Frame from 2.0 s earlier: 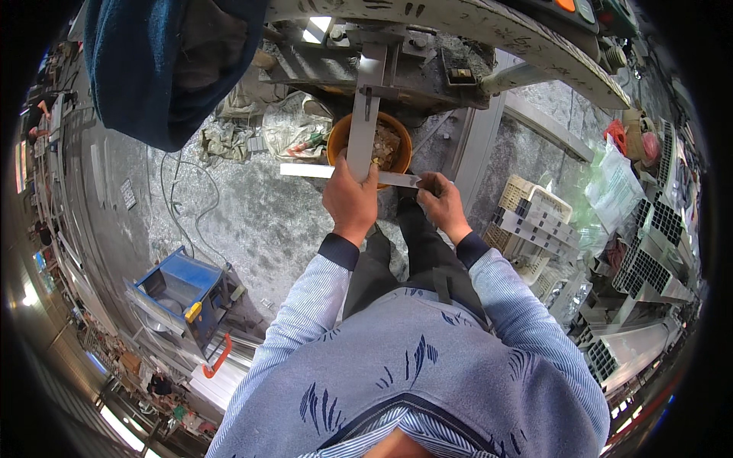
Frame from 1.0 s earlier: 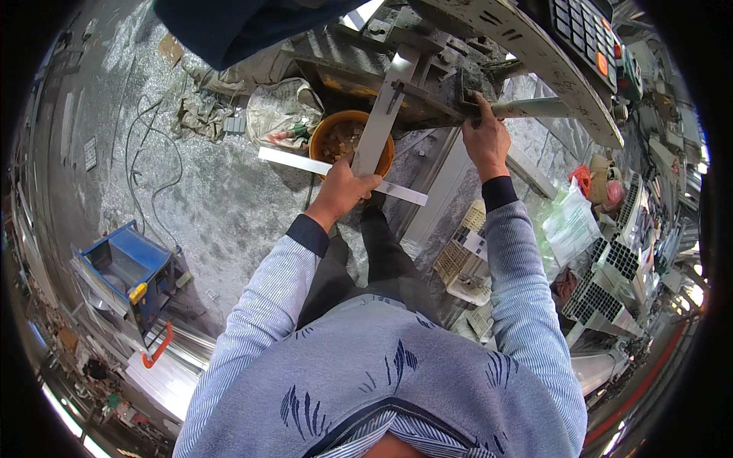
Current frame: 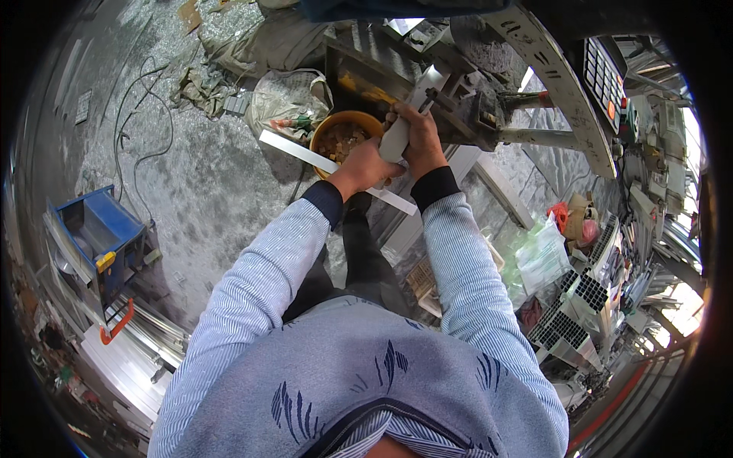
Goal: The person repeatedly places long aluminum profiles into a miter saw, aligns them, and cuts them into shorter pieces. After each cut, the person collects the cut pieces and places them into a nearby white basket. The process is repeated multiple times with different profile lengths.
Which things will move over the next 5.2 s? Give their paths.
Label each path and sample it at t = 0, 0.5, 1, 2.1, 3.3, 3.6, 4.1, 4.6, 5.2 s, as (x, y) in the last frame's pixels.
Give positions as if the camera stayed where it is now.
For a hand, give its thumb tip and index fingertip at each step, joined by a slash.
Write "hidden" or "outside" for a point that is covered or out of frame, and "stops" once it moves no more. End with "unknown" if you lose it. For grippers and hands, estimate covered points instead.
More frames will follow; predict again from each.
aluminum tube with square holes: (411, 114) (410, 115) (410, 114) (392, 144) stops
left hand: (400, 171)/(393, 158) (399, 169)/(389, 155) (400, 168)/(391, 154) (363, 220)/(354, 204) (361, 220)/(356, 204) (363, 221)/(356, 204) (366, 220)/(360, 202) stops
right hand: (399, 104)/(396, 106) (400, 101)/(397, 107) (400, 100)/(398, 106) (363, 155)/(368, 152) (462, 137)/(481, 124) (473, 137)/(492, 117) (434, 135)/(459, 115) (403, 101)/(401, 102) (403, 101)/(401, 105)

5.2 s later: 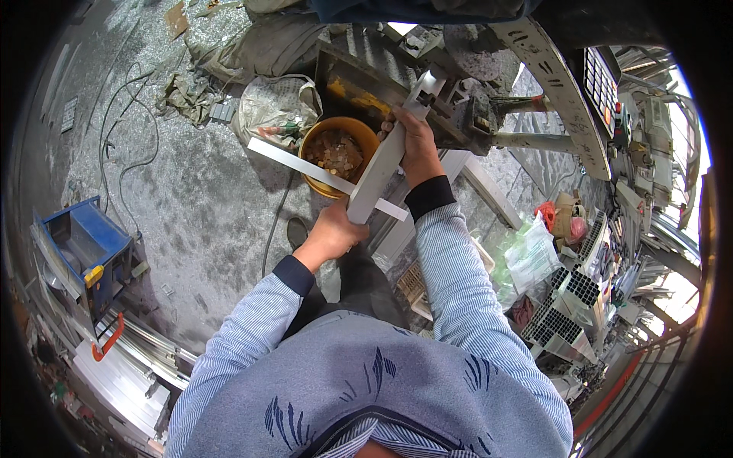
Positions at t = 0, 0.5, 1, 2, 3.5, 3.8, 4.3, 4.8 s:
aluminum tube with square holes: (391, 149) (390, 149) (386, 156) (368, 190) (377, 171) stops
left hand: (366, 228)/(357, 211) (366, 228)/(358, 211) (359, 238)/(349, 220) (329, 283)/(322, 268) (334, 275)/(327, 259) stops
right hand: (397, 107)/(395, 111) (397, 106)/(396, 113) (390, 117)/(388, 123) (361, 167)/(360, 167) (462, 145)/(484, 121) (415, 135)/(436, 118) (395, 111)/(395, 110) (397, 110)/(395, 112)

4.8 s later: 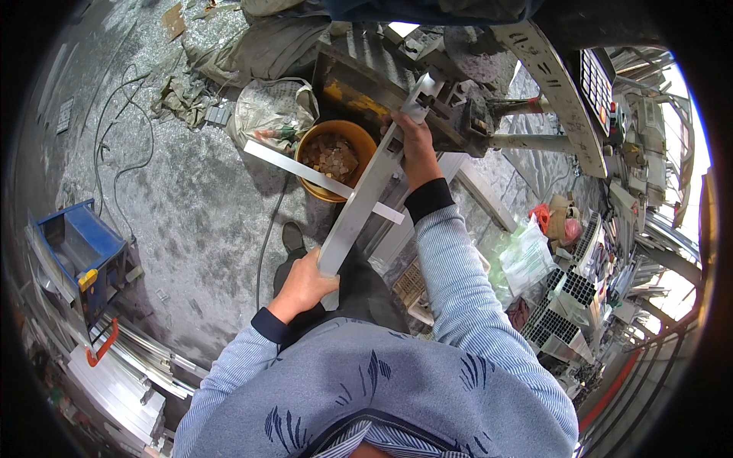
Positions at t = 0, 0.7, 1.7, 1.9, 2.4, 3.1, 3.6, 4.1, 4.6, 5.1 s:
aluminum tube with square holes: (376, 174) (376, 175) (371, 184) (336, 223) (349, 160) outside (363, 67) (179, 288) (331, 211) (331, 197)
left hand: (337, 278)/(327, 260) (337, 277)/(326, 262) (329, 287)/(321, 271) (280, 340)/(274, 324) (264, 320)/(256, 301) (403, 10)/(404, 51) (253, 255)/(267, 261) (88, 392)/(94, 343) (230, 311)/(216, 293) (265, 316)/(251, 302)
right hand: (396, 112)/(393, 114) (397, 111)/(394, 116) (396, 124)/(390, 126) (325, 209)/(325, 207) (301, 232)/(337, 176) (369, 200)/(385, 173) (349, 173)/(349, 124) (198, 267)/(192, 255) (326, 221)/(319, 195) (366, 155)/(362, 145)

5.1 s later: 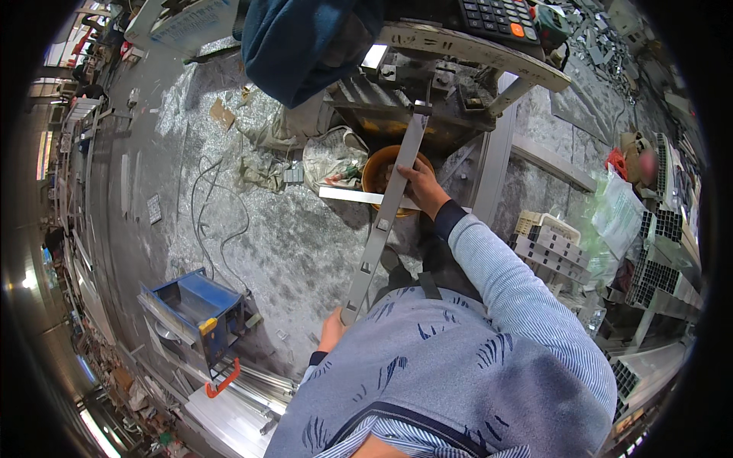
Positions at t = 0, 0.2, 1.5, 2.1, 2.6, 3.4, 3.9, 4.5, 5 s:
aluminum tube with square holes: (387, 210) (393, 202) (411, 210) (408, 200) (419, 149) (406, 156) stops
left hand: (359, 320)/(347, 311) (373, 312)/(364, 304) (393, 308)/(383, 298) (399, 295)/(383, 287) (414, 232)/(401, 226) (410, 229)/(397, 215) (408, 229)/(399, 219) (413, 227)/(404, 214) (413, 227)/(404, 215)
right hand: (399, 168)/(397, 161) (399, 156)/(396, 151) (429, 114)/(431, 107) (421, 116)/(421, 100) (445, 120)/(439, 104) (479, 143)/(481, 129) (477, 122)/(476, 99) (475, 127)/(478, 98) (406, 123)/(404, 125)

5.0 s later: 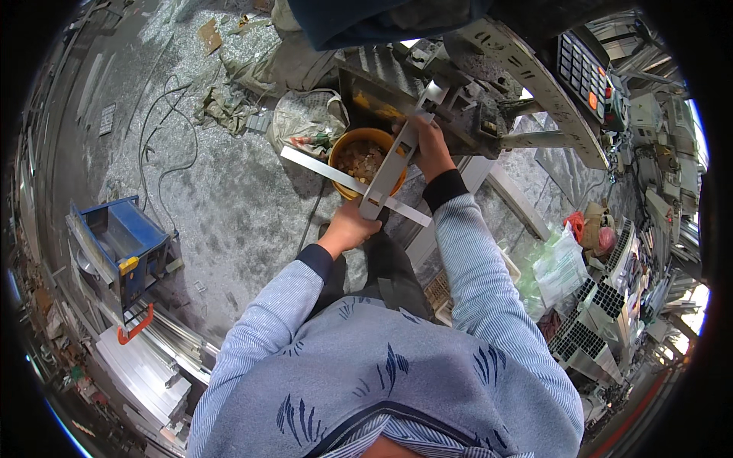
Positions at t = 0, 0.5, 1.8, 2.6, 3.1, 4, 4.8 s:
aluminum tube with square holes: (401, 151) (401, 154) (382, 185) (390, 173) (390, 175) (394, 180) (393, 183)
left hand: (378, 225)/(370, 207) (377, 224)/(368, 212) (342, 279)/(336, 266) (350, 269)/(343, 258) (349, 271)/(341, 261) (357, 270)/(348, 255) (357, 269)/(348, 255)
right hand: (410, 116)/(406, 117) (408, 112)/(405, 120) (371, 172)/(372, 171) (436, 151)/(443, 141) (481, 148)/(494, 127) (414, 117)/(412, 118) (417, 113)/(412, 116)

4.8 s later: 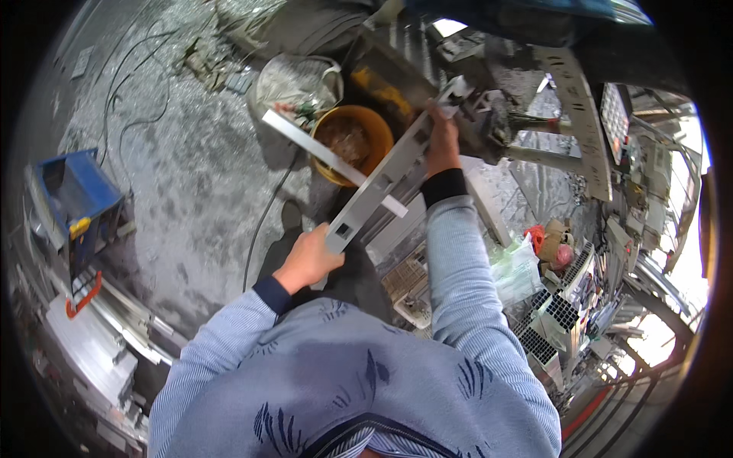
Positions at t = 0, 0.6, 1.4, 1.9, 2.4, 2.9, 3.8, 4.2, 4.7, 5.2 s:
aluminum tube with square holes: (393, 169) (394, 171) (388, 174) (349, 180) outside (413, 205) (396, 337) (436, 305) (435, 287) (447, 285)
left hand: (340, 256)/(330, 239) (339, 254)/(329, 239) (322, 275)/(315, 258) (240, 320)/(239, 301) (294, 241)/(297, 207) (250, 211)/(255, 202) (256, 191)/(256, 185) (256, 217)/(251, 212) (256, 241)/(253, 237) (263, 255)/(261, 250)
right hand: (431, 103)/(424, 104) (432, 102)/(425, 104) (408, 126)/(404, 132) (301, 265)/(301, 197) (468, 69)/(518, 56) (389, 282)/(410, 274) (383, 330)/(380, 331) (433, 296)/(429, 300) (439, 278)/(432, 283) (419, 263)/(423, 267)

